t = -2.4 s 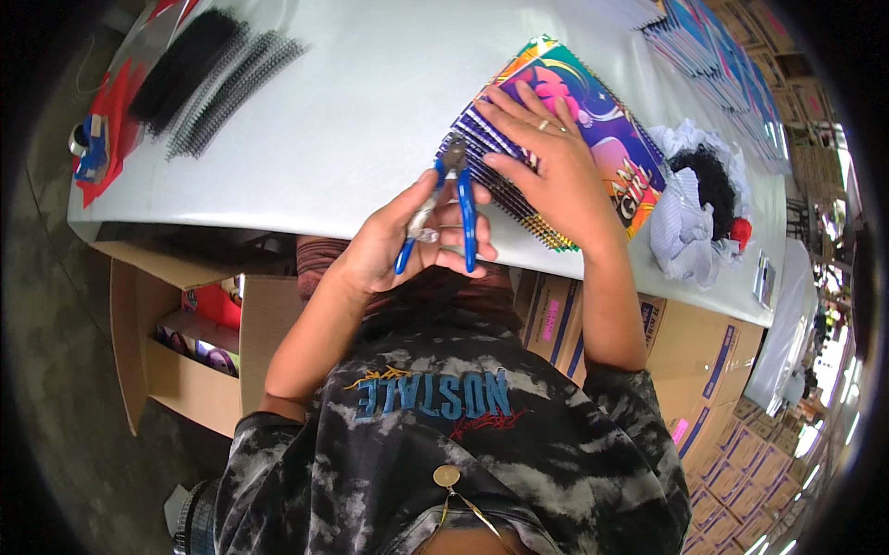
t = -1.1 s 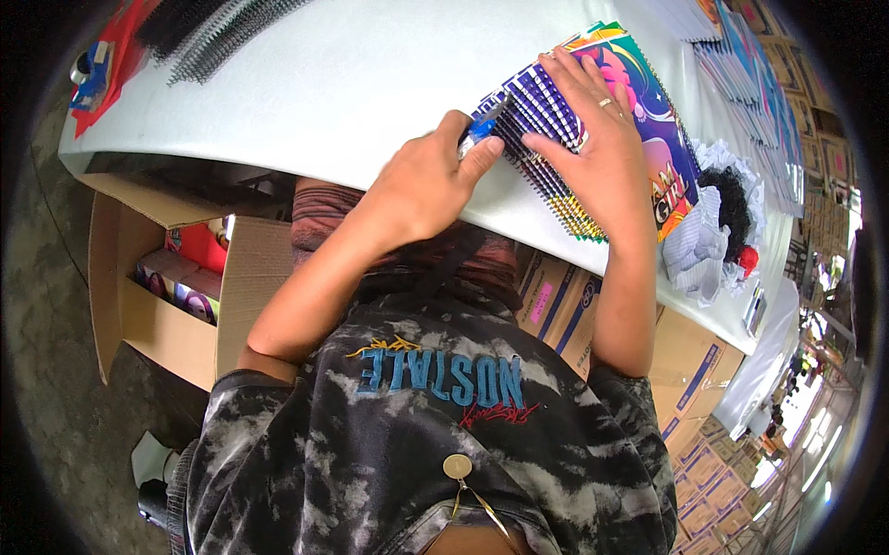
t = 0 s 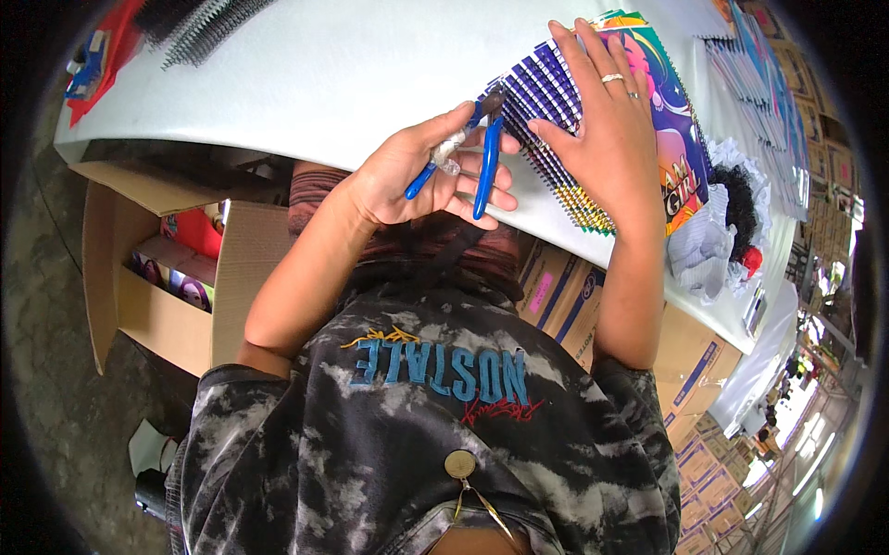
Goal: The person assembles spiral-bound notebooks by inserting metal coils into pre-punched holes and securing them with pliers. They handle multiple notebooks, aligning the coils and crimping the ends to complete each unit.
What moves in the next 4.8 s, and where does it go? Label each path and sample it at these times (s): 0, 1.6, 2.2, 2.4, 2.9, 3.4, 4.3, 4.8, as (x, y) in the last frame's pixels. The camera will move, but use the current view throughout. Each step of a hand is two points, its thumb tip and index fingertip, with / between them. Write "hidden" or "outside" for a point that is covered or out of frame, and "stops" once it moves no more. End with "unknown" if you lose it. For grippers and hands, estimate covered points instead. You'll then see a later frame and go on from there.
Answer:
blue-handled cutting pliers: (472, 142) (475, 126) (455, 147) (459, 147) (451, 146) (375, 64) (340, 52) (340, 52)
stack of Glam Girl spiral notebooks: (600, 125) (607, 134) (612, 140) (613, 141) (611, 141) (622, 121) (622, 121) (619, 106)
left hand: (463, 95)/(512, 151) (485, 137)/(443, 133) (455, 94)/(489, 149) (480, 122)/(464, 152) (452, 110)/(465, 161) (378, 88)/(342, 52) outside (475, 28)/(464, 1)
right hand: (545, 117)/(556, 26) (522, 120)/(578, 30) (533, 107)/(553, 26) (533, 104)/(551, 25) (540, 96)/(524, 25) (639, 69)/(679, 33) (712, 174)/(699, 146) (697, 117)/(660, 85)

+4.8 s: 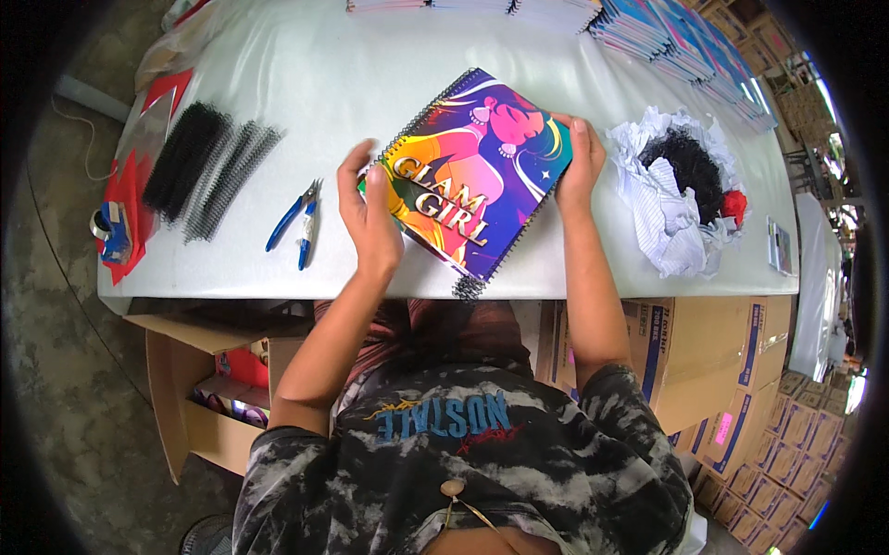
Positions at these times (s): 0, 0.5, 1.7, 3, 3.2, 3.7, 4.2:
blue-handled cutting pliers: (300, 219) (300, 219) (300, 219) (339, 278) (377, 277) (373, 272) (369, 266)
stack of Glam Girl spiral notebooks: (469, 178) (461, 163) (434, 175) (430, 170) (430, 177) (436, 171) (439, 171)
left hand: (366, 171)/(360, 145) (384, 185)/(409, 175) (319, 189)/(348, 211) (345, 273)/(369, 251) (378, 265)/(414, 253) (367, 250)/(409, 257) (359, 244)/(405, 250)
right hand: (584, 121)/(551, 112) (618, 173)/(540, 156) (558, 247)/(553, 198) (364, 218)/(357, 204) (364, 221)/(359, 202) (362, 217)/(357, 208) (360, 213)/(350, 207)

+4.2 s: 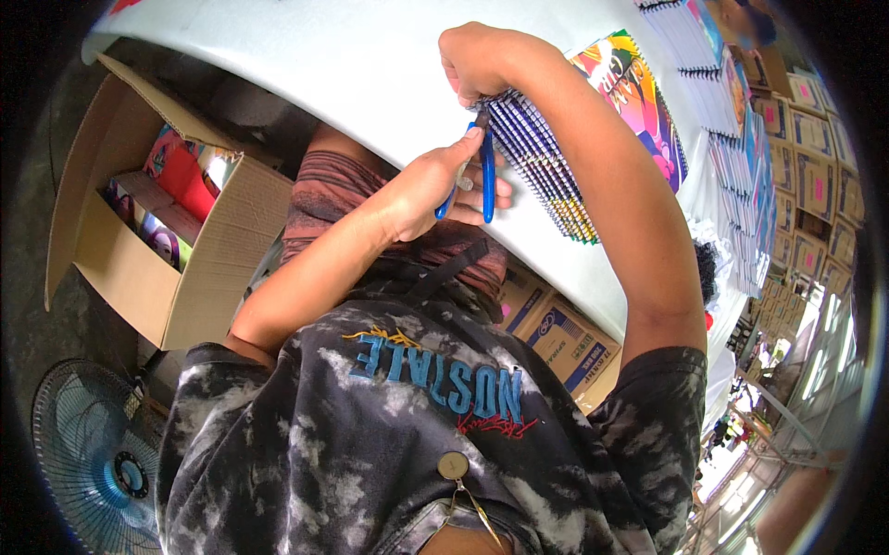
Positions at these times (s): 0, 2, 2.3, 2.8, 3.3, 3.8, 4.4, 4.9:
blue-handled cutting pliers: (476, 158) (492, 151) (497, 162) (503, 156) (517, 152) (498, 163) (466, 166) (505, 145)
left hand: (473, 127)/(500, 166) (486, 120)/(515, 167) (496, 131)/(525, 177) (502, 126)/(527, 173) (517, 115)/(543, 161) (493, 127)/(523, 169) (458, 133)/(491, 170) (487, 104)/(538, 160)
right hand: (474, 96)/(467, 83) (474, 86)/(477, 66) (470, 89)/(475, 65) (464, 76)/(479, 52) (456, 59)/(474, 52) (659, 14)/(646, 14) (744, 257)/(747, 258) (567, 118)/(574, 93)

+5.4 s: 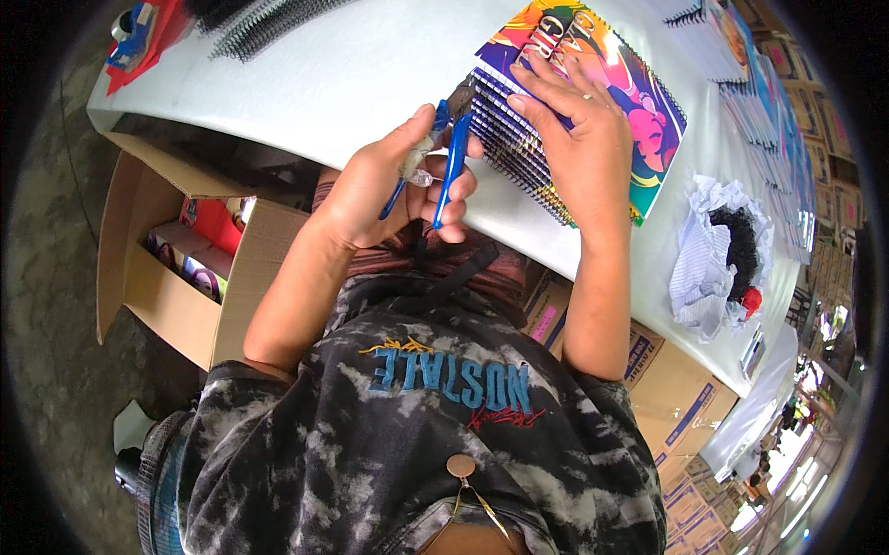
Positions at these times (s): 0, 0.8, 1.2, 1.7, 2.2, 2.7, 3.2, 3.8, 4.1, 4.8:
blue-handled cutting pliers: (444, 144) (447, 140) (433, 160) (442, 136) (434, 147) (433, 144) (427, 140) (425, 166) (411, 165) (394, 161)
left hand: (430, 111)/(470, 148) (430, 120)/(471, 160) (422, 122)/(472, 164) (436, 141)/(453, 161) (442, 151)/(430, 156) (435, 149)/(429, 166) (430, 143)/(417, 166) (419, 130)/(458, 171) (399, 126)/(450, 169) (393, 121)/(424, 167)
right hand: (515, 99)/(517, 72) (510, 110)/(516, 69) (506, 120)/(513, 63) (505, 130)/(514, 57) (505, 133)/(509, 48) (494, 137)/(500, 43) (484, 133)/(512, 41) (483, 134)/(503, 42) (480, 135)/(502, 41) (494, 116)/(493, 48)

